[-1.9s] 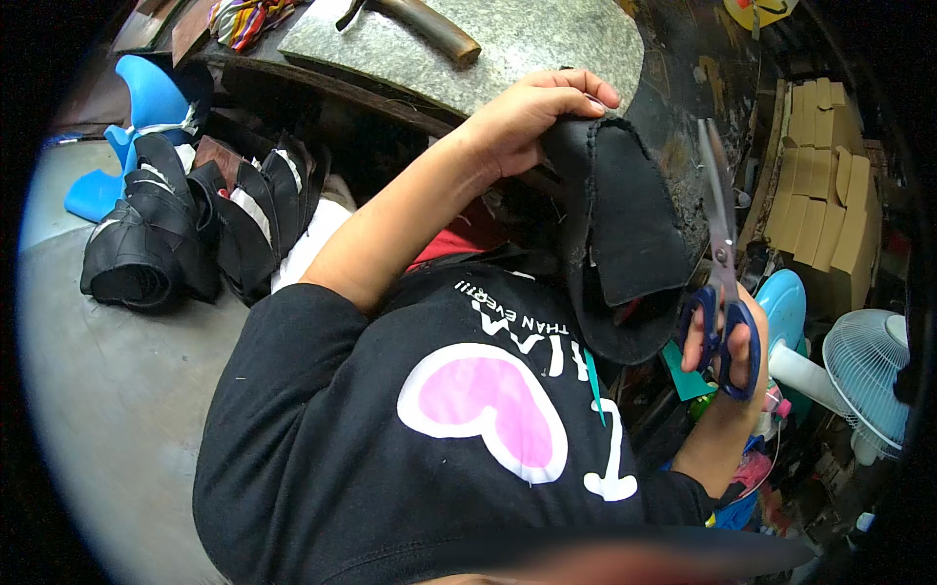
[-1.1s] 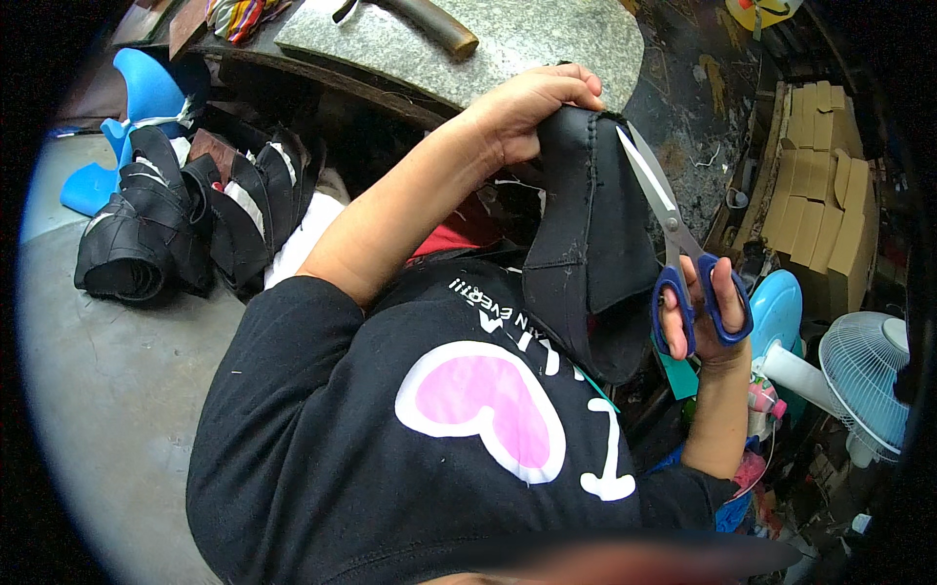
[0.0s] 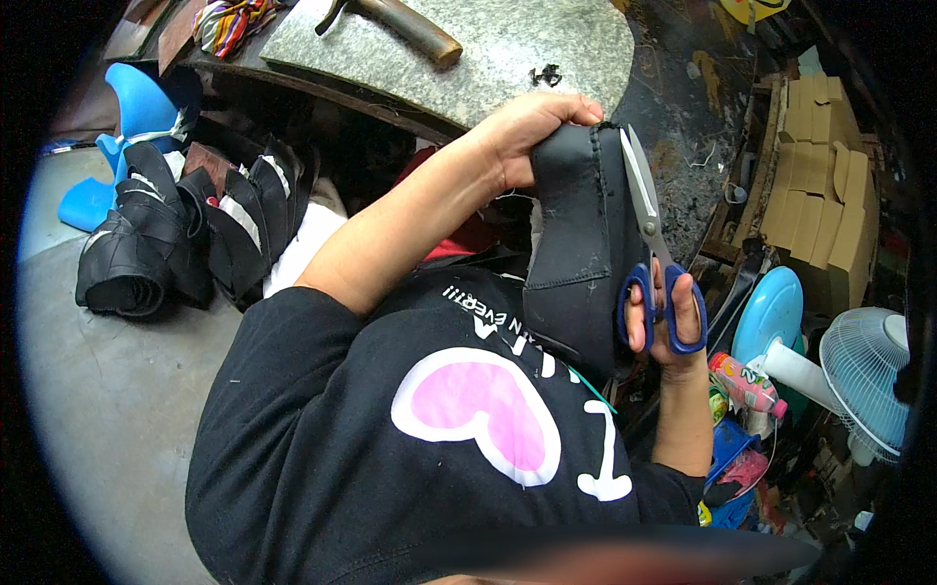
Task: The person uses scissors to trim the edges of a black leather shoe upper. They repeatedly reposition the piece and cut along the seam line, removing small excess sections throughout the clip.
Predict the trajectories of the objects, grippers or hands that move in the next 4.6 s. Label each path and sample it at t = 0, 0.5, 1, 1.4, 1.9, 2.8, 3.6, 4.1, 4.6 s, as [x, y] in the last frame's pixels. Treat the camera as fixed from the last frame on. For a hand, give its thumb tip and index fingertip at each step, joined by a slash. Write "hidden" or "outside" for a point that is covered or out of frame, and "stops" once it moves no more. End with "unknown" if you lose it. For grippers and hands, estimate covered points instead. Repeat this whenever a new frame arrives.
black leather shoe upper: [581, 241] [588, 240] [566, 252] [552, 247] [545, 251] stops
blue-handled scissors: [653, 238] [646, 238] [734, 192] [653, 174] [665, 144] [635, 113] [584, 145] stops
dark teal sheet: hidden hidden [806, 409] [806, 409] [806, 409] [806, 409] [796, 403] [803, 492] hidden
left hand: [594, 119]/[603, 118] [592, 114]/[601, 117] [614, 202]/[623, 165] [603, 159]/[612, 147] [596, 105]/[599, 96] [599, 226]/[601, 151] [585, 157]/[605, 137] stops
right hand: [694, 275]/[633, 294] [682, 273]/[629, 289] [676, 243]/[706, 223] [612, 214]/[638, 199] [623, 167]/[647, 163] [617, 143]/[642, 147] [769, 392]/[789, 382] [800, 530]/[808, 533] [779, 406]/[795, 394]

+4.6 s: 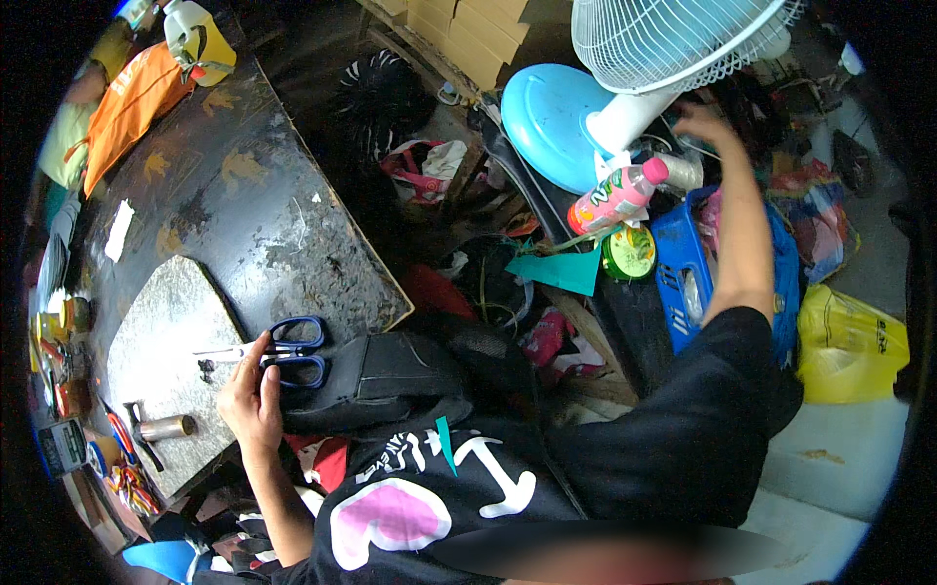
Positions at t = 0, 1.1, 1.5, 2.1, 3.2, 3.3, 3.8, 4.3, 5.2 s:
black leather shoe upper: [378, 382] [378, 382] [378, 382] [275, 403] [358, 359] [361, 355] [358, 352] [352, 356] [323, 371]
blue-handled scissors: [268, 352] [266, 352] [248, 346] [239, 298] [215, 295] stops
left hand: [271, 366]/[262, 335] [264, 352]/[259, 324] [235, 347]/[233, 331] [159, 330]/[159, 318] [240, 362]/[239, 370] [244, 358]/[241, 364] [243, 352]/[242, 357] [232, 352]/[232, 346] [230, 388]/[233, 382]
right hand: [676, 132]/[672, 104] [677, 114]/[681, 111] [280, 394]/[245, 354] [248, 344]/[233, 308] [267, 360]/[265, 329] [257, 341]/[257, 326] [255, 338]/[257, 324] [251, 349]/[246, 333] [258, 380]/[229, 363]

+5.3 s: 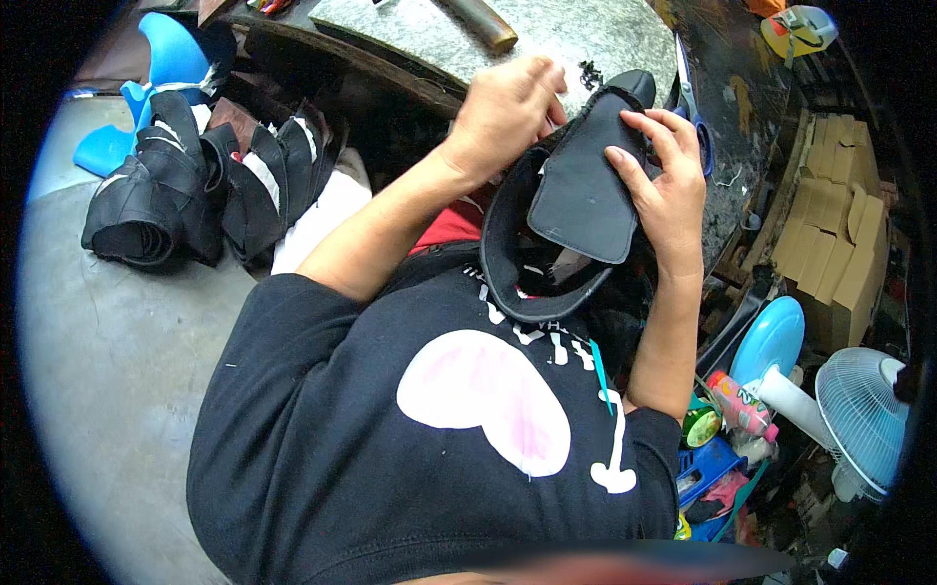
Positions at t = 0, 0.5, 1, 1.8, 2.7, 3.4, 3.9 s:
black leather shoe upper: [575, 197] [568, 193] [578, 192] [560, 192] [549, 195] [550, 193] [546, 200]
blue-handled scissors: [687, 99] [687, 99] [689, 107] [690, 203] [649, 225] [652, 228] [660, 230]
left hand: [563, 77]/[560, 89] [562, 91]/[554, 74] [583, 149]/[577, 119] [585, 141]/[602, 116] [578, 146]/[609, 124] [579, 147]/[606, 124] [582, 154]/[615, 123]
right hand: [612, 148]/[629, 114] [608, 145]/[621, 115] [691, 147]/[711, 137] [688, 270]/[668, 237] [723, 281]/[632, 293] [714, 291]/[629, 289] [725, 272]/[645, 295]

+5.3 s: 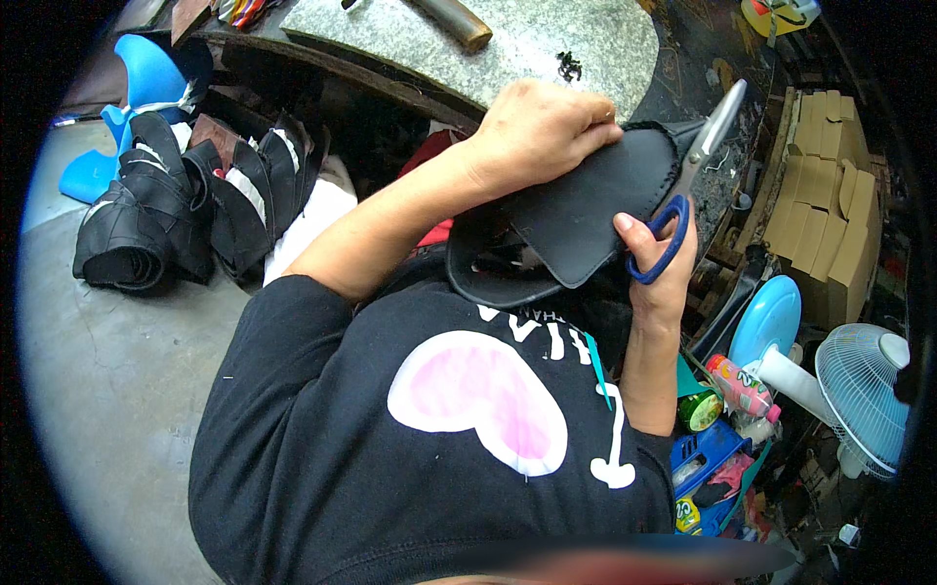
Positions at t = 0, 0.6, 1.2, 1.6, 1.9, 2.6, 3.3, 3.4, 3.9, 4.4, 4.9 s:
black leather shoe upper: [571, 212] [590, 225] [605, 198] [609, 200] [606, 207] [615, 206] [618, 206] [616, 204] stops
blue-handled scissors: [688, 175] [688, 181] [643, 250] [622, 251] [622, 250] [635, 249] [634, 244] stops
left hand: [608, 122]/[600, 110] [595, 145]/[596, 127] [594, 142]/[597, 135] [595, 149]/[602, 138] [601, 152]/[606, 140] [604, 150]/[607, 133] [605, 160]/[608, 137] [605, 163]/[608, 139] [600, 161]/[602, 140] [600, 160]/[608, 133] [600, 159]/[606, 133]
right hand: [618, 216]/[644, 186] [650, 223]/[632, 168] [708, 322]/[617, 310] [677, 303]/[598, 311] [675, 306]/[597, 308] [683, 300]/[602, 310] [682, 295]/[603, 307] [675, 297]/[598, 307] [671, 296]/[597, 305] [680, 292]/[603, 306] [679, 293]/[600, 306]

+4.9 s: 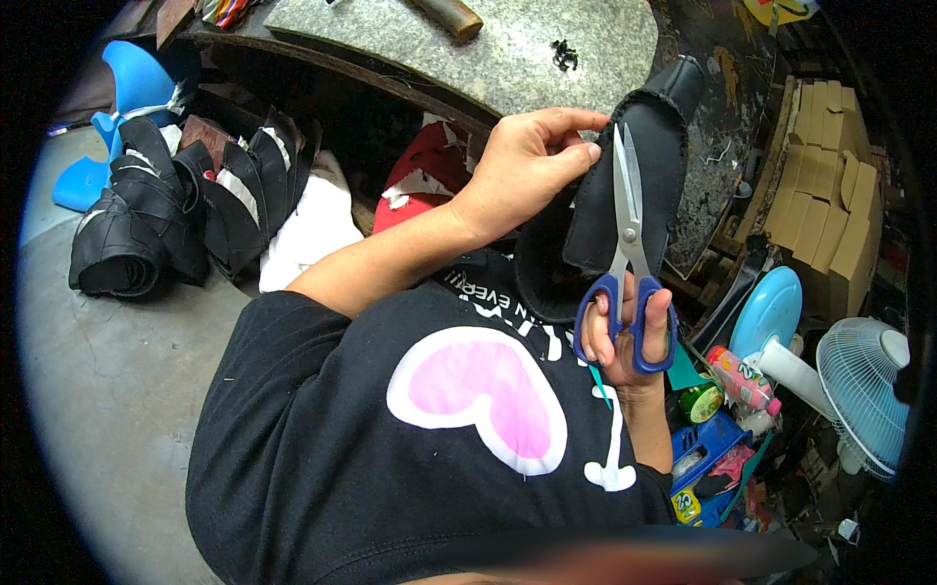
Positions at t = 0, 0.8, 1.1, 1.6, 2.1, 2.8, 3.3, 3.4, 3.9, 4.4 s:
black leather shoe upper: [608, 197] [611, 204] [612, 204] [611, 204] [608, 202] [598, 187] [601, 169] [589, 177] [626, 174] [620, 180]
blue-handled scissors: [630, 241] [628, 239] [634, 244] [637, 242] [631, 243] [694, 108] stops
left hand: [598, 151]/[604, 124] [597, 165]/[605, 132] [599, 161]/[608, 126] [596, 169]/[610, 127] [592, 160]/[602, 126] [574, 91]/[586, 78] [591, 88]/[589, 79] [593, 89]/[591, 81] [615, 93]/[611, 71] [611, 94]/[612, 86]
right hand: [679, 291]/[598, 303] [672, 290]/[602, 300] [685, 292]/[606, 306] [687, 285]/[610, 304] [668, 300]/[617, 299] [660, 131]/[674, 135] [624, 186]/[674, 95] [572, 217]/[613, 102] [721, 184]/[702, 152] [712, 200]/[695, 167]

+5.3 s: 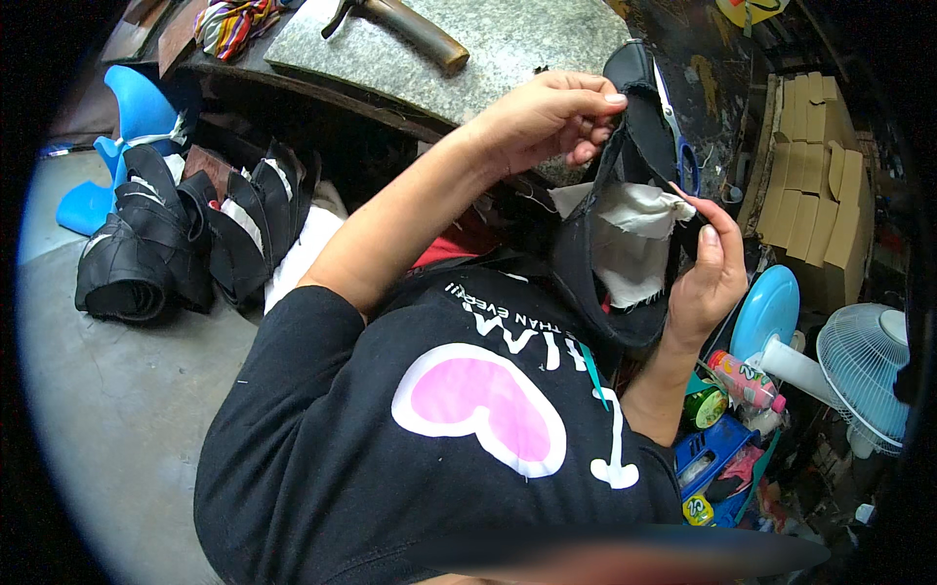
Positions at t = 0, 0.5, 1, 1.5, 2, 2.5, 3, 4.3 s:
black leather shoe upper: [622, 205] [605, 240] [580, 216] [587, 198] [589, 196] [587, 191] [583, 199] [561, 194]
left hand: [618, 95]/[605, 120] [629, 174]/[637, 109] [586, 132]/[600, 106] [585, 132]/[596, 107] [586, 137]/[598, 114] [587, 126]/[558, 61] [595, 130]/[586, 96] [607, 132]/[598, 85]
right hand: [710, 231]/[696, 198] [687, 209]/[677, 179] [605, 168]/[633, 154] [660, 126]/[662, 117] [652, 107]/[647, 118] [625, 151]/[630, 131] [638, 146]/[634, 144] [680, 154]/[693, 149]

